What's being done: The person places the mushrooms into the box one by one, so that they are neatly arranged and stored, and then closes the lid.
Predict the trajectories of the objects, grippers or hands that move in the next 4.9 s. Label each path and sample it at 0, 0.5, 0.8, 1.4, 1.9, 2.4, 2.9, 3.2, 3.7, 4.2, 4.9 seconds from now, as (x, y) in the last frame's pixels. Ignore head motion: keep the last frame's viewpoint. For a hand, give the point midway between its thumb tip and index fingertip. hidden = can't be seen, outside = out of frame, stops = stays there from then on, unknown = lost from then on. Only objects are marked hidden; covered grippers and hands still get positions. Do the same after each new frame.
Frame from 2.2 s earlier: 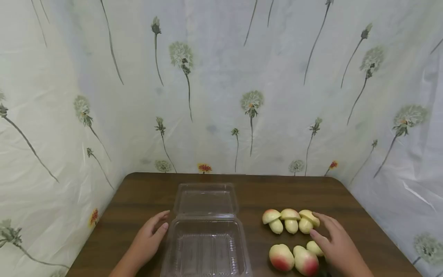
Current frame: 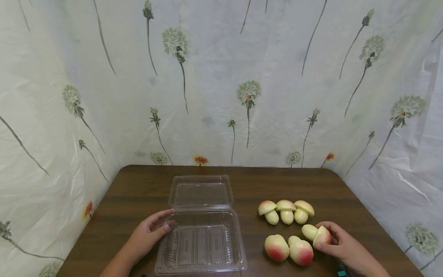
cream toy mushroom with red-tipped cap: (318, 235) (316, 232) (314, 228) (306, 224) (298, 222) (286, 223) (264, 228) (249, 229) (217, 238) (200, 244) (182, 248)
right hand: (321, 230) (319, 228) (317, 225) (310, 219) (302, 219) (290, 220) (268, 226) (253, 229) (223, 238) (206, 244) (186, 248)

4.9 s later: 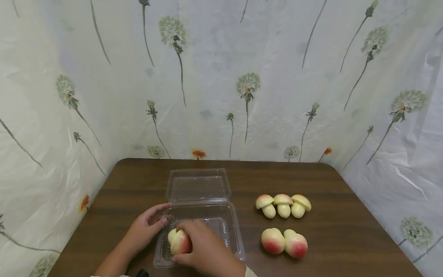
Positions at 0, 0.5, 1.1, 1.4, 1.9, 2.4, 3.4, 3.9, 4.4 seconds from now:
right hand: (184, 242) (179, 246) (183, 246) (185, 246) (185, 245) (182, 235) (220, 232) (240, 228) (252, 225)

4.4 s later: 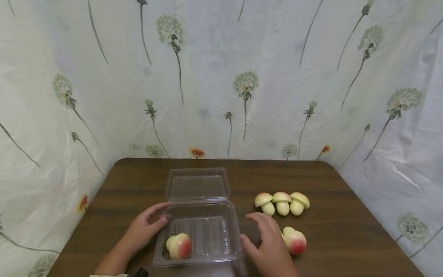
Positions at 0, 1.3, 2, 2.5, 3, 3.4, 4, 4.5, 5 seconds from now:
cream toy mushroom with red-tipped cap: (295, 242) (295, 242) (295, 242) (295, 240) (295, 239) (295, 239) (298, 237) (297, 232) (280, 224)
right hand: (251, 223) (288, 220) (294, 227) (293, 230) (294, 232) (295, 231) (298, 228) (297, 224) (281, 217)

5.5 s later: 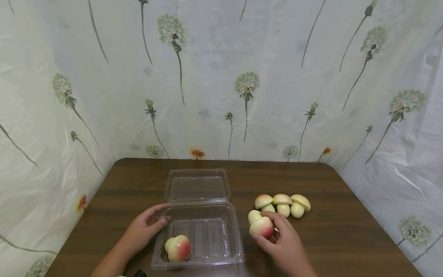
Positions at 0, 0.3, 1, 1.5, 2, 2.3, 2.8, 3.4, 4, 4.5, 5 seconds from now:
cream toy mushroom with red-tipped cap: (261, 225) (248, 228) (221, 231) (209, 231) (201, 236) (200, 238) (200, 241) (200, 244) stops
right hand: (262, 221) (250, 224) (224, 227) (214, 228) (204, 230) (203, 232) (202, 236) (203, 241) (204, 243) (202, 244) (204, 238)

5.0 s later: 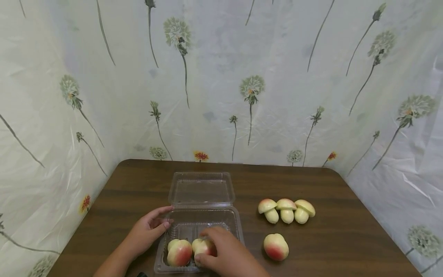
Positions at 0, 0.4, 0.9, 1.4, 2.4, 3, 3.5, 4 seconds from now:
right hand: (207, 243) (215, 232) (231, 233) (252, 232) (271, 232) (273, 233) stops

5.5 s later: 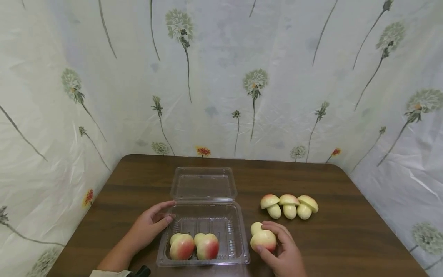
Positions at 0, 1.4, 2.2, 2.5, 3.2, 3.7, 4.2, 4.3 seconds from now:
cream toy mushroom with red-tipped cap: (263, 239) (235, 238) (229, 242) stops
right hand: (266, 232) (238, 235) (232, 239) (232, 239) (231, 238) (235, 234) (248, 223) (250, 222)

